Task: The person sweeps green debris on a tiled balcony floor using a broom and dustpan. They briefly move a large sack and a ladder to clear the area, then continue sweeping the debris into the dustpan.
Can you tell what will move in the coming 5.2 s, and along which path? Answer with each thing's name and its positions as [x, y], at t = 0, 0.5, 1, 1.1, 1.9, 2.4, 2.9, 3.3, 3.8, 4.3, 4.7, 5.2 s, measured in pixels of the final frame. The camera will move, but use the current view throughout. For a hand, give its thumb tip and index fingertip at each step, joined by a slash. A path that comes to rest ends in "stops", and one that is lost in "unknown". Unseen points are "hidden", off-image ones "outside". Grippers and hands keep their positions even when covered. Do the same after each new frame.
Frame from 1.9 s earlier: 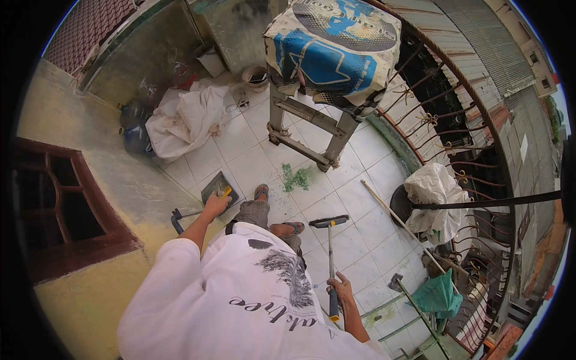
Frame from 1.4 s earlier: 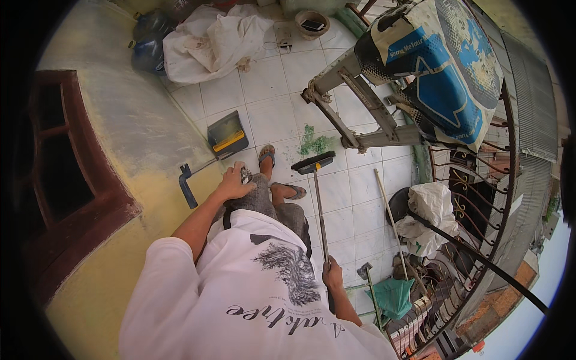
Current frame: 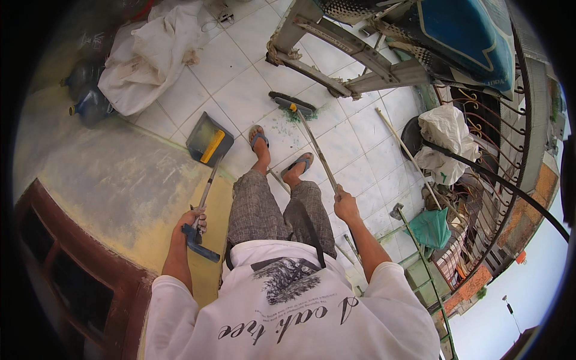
broom with grey and yellow head: [293, 104] [303, 106] [328, 104] [320, 122] [308, 130] [225, 104] [292, 163] [291, 115] [332, 139] [325, 154] [306, 124] [301, 163]
grey and yellow long-handled dustpan: [210, 141] [220, 153] [261, 168] [257, 177] [230, 186] [259, 193] [287, 212] [291, 210] [295, 214] [304, 208] [318, 201] [327, 198]
pile of green debris: [298, 114] [303, 119] [303, 119] [298, 126] [300, 139] [300, 148] [308, 147] [316, 148] [316, 148] [303, 142] [303, 133] [303, 133]
left hand: [201, 208]/[204, 206] [229, 235]/[229, 231] [277, 267]/[275, 260] [281, 273]/[278, 267] [290, 280]/[285, 276] [330, 296]/[321, 288] [346, 295]/[338, 288] [337, 297]/[329, 292] [333, 296]/[328, 294] [341, 289]/[336, 286] [357, 270]/[351, 269] [359, 249]/[356, 247]
right hand: [337, 197]/[339, 183] [353, 184]/[352, 169] [366, 185]/[367, 170] [365, 194]/[365, 181] [378, 186]/[374, 177] [303, 136]/[298, 127] [385, 184]/[380, 175] [360, 159]/[356, 149] [383, 200]/[380, 193] [383, 202]/[380, 194] [376, 158]/[372, 148] [377, 178]/[372, 169]

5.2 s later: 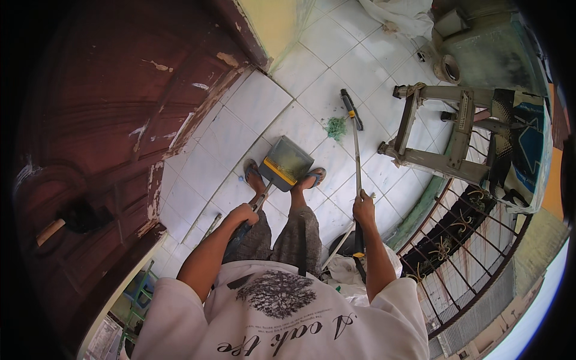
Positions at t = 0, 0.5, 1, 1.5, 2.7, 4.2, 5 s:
broom with grey and yellow head: [351, 112] [311, 123] [295, 143] [304, 110] [328, 128] [332, 99] [313, 134]
grey and yellow long-handled dustpan: [286, 164] [275, 162] [273, 165] [275, 166] [287, 163] [285, 169] [275, 176]
pile of green debris: [336, 128] [336, 128] [313, 137] [273, 156] [287, 160] [286, 166] [276, 172]
left hand: [249, 221]/[247, 218] [266, 212]/[265, 216] [273, 213]/[275, 216] [272, 211]/[273, 214] [265, 210]/[265, 212] [265, 220]/[265, 222] [265, 222]/[265, 224]
right hand: [358, 196]/[361, 190] [331, 215]/[336, 208] [321, 229]/[326, 221] [333, 206]/[338, 197] [346, 230]/[350, 221] [354, 192]/[358, 183] [333, 235]/[339, 225]

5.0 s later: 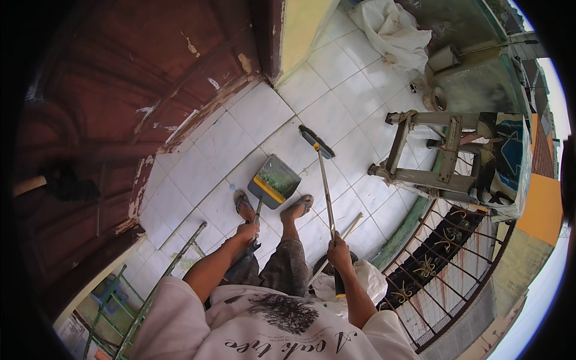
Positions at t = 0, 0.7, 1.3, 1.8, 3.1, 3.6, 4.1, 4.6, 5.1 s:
broom with grey and yellow head: [317, 143] [317, 129] [280, 168] [317, 133] [337, 177] [245, 195] [258, 103] [218, 145] [227, 180]
grey and yellow long-handled dustpan: [274, 182] [269, 187] [268, 191] [273, 191] [251, 215] [241, 218] [231, 225] [231, 236] [230, 243]
pile of green debris: [275, 178] [269, 183] [270, 187] [275, 188] [253, 213] [242, 214] [230, 222] [230, 234] [228, 241]
left hand: [258, 228]/[258, 230] [253, 237]/[253, 238] [253, 242]/[254, 245] [248, 246]/[248, 247] [221, 257]/[220, 259] [227, 263]/[227, 264] [234, 280]/[234, 286] [248, 294]/[249, 298] [262, 297]/[264, 298]
right hand: [330, 243]/[335, 234] [338, 233]/[343, 223] [303, 259]/[307, 250] [337, 235]/[342, 220] [320, 249]/[325, 243] [292, 283]/[293, 271] [280, 160]/[283, 157] [300, 203]/[297, 192] [318, 218]/[312, 204]

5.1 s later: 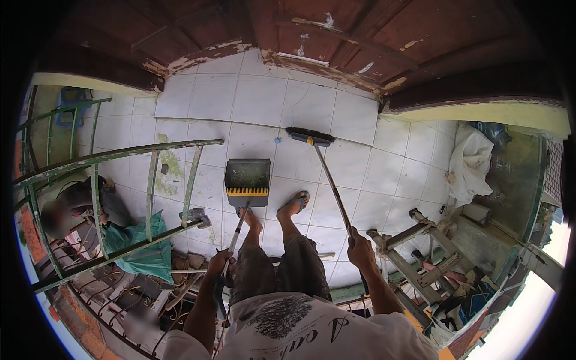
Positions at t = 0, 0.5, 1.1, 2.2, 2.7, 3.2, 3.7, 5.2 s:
broom with grey and yellow head: [311, 138] [290, 107] [238, 78] [218, 93] [222, 64] [227, 133] [260, 131] [370, 133]
grey and yellow long-handled dustpan: [248, 183] [234, 185] [221, 193] [214, 197] [223, 196] [218, 195] [221, 198] [253, 185]
pile of green debris: [248, 179] [234, 180] [221, 190] [214, 196] [222, 195] [218, 193] [221, 196] [252, 185]
left hand: [229, 253]/[229, 256] [219, 257]/[220, 262] [213, 265]/[213, 273] [224, 283]/[227, 285] [214, 286]/[214, 289] [208, 277]/[209, 282] [212, 274]/[212, 280] [202, 266]/[201, 270]
right hand: [350, 235]/[352, 222] [320, 203]/[324, 188] [279, 151]/[283, 143] [289, 157]/[287, 144] [281, 135]/[281, 128] [300, 225]/[301, 210] [294, 225]/[300, 210] [349, 221]/[355, 210]

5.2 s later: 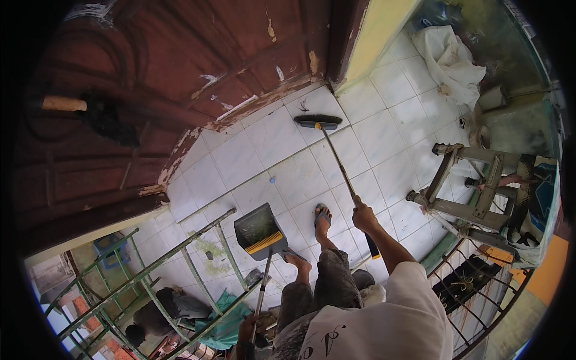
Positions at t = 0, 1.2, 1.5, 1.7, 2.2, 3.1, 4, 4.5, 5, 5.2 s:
broom with grey and yellow head: [318, 123] [375, 147] [356, 172] [314, 209] [399, 228] [310, 191] [270, 223] [248, 206] [238, 208] [219, 201]
grey and yellow long-handled dustpan: [260, 232] [266, 228] [267, 227] [263, 229] [254, 242] [255, 265] [250, 273] [245, 272] [252, 278] [253, 279]
pile of green debris: [259, 233] [264, 226] [264, 224] [261, 226] [253, 239] [254, 264] [249, 271] [244, 270] [250, 276] [252, 277]
small tangle of dark string: [303, 106] [370, 153] hidden hidden hidden hidden [221, 276] stops
left hand: [254, 315]/[255, 318] [237, 309]/[238, 316] [219, 297]/[221, 299] [211, 293]/[212, 295] [204, 299]/[203, 302] [247, 337]/[248, 339] [260, 334]/[263, 336] [257, 334]/[260, 337] [259, 338]/[263, 342] [262, 340]/[264, 345]
right hand: [357, 209]/[358, 195] [377, 234]/[380, 227] [331, 248]/[336, 240] [317, 280]/[320, 269] [363, 282]/[365, 279] [331, 271]/[337, 258] [324, 290]/[324, 279] [307, 270]/[307, 258] [320, 271]/[325, 268] [287, 256]/[289, 254]

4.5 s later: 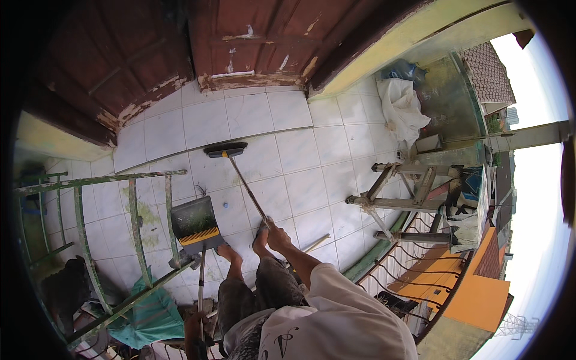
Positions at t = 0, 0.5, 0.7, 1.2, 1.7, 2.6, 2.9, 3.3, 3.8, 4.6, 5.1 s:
broom with grey and yellow head: [225, 151] [221, 145] [210, 127] [231, 176] [234, 166] [224, 153] [245, 143] [262, 163] [323, 139] [260, 147] [249, 163]
grey and yellow long-handled dustpan: [196, 226] [204, 234] [207, 235] [206, 230] [211, 230] [205, 233] [207, 234] [214, 225] [217, 214] [202, 221] [196, 222]
pile of green debris: [195, 224] [203, 231] [206, 231] [206, 228] [210, 226] [204, 231] [206, 231] [212, 223] [216, 212] [201, 218] [195, 219]
left hand: [200, 313]/[204, 317] [205, 317]/[209, 322] [209, 319]/[212, 326] [212, 318]/[216, 327] [212, 318]/[214, 326] [219, 325]/[222, 328] [217, 321]/[219, 326] [209, 314]/[210, 314] [204, 308]/[204, 312] [196, 311]/[197, 316] [198, 312]/[201, 320]
right hand: [269, 231]/[268, 220] [288, 227]/[290, 229] [259, 204]/[257, 206] [286, 244]/[284, 242] [280, 239]/[278, 235] [298, 199]/[292, 193] [319, 214]/[314, 203] [304, 241]/[303, 229] [318, 206]/[319, 201] [292, 231]/[294, 218] [293, 241]/[292, 228]

